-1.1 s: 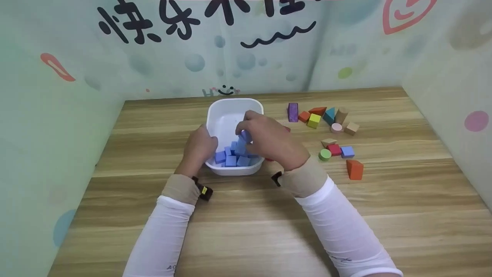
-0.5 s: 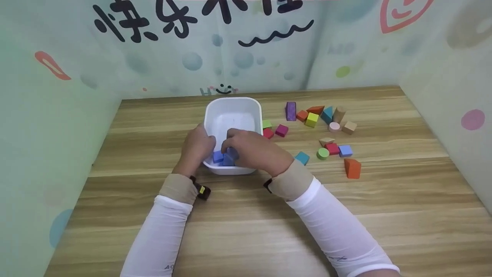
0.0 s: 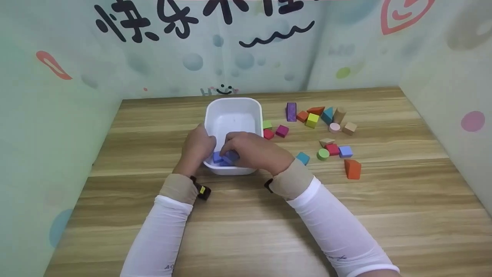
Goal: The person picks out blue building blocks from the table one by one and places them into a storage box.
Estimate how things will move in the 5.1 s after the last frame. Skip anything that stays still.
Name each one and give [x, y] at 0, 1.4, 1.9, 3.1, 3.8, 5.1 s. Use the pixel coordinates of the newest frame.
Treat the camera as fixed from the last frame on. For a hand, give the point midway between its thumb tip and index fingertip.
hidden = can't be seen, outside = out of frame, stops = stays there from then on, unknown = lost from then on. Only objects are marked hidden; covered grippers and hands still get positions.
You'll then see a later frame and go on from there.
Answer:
light blue cube block: [346, 152] [346, 152] [346, 152] [346, 152] [343, 147] [334, 128]
right hand: [223, 154] [231, 152] [255, 126] [342, 139] [343, 145] [335, 126]

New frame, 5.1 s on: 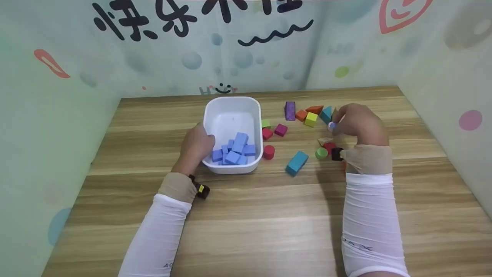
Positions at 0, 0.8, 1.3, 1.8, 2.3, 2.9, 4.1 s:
light blue cube block: [332, 126] [295, 120] [268, 130] [250, 139] [247, 147] stops
right hand: [333, 125] [292, 118] [262, 128] [246, 138] [243, 146] [244, 147] [242, 141]

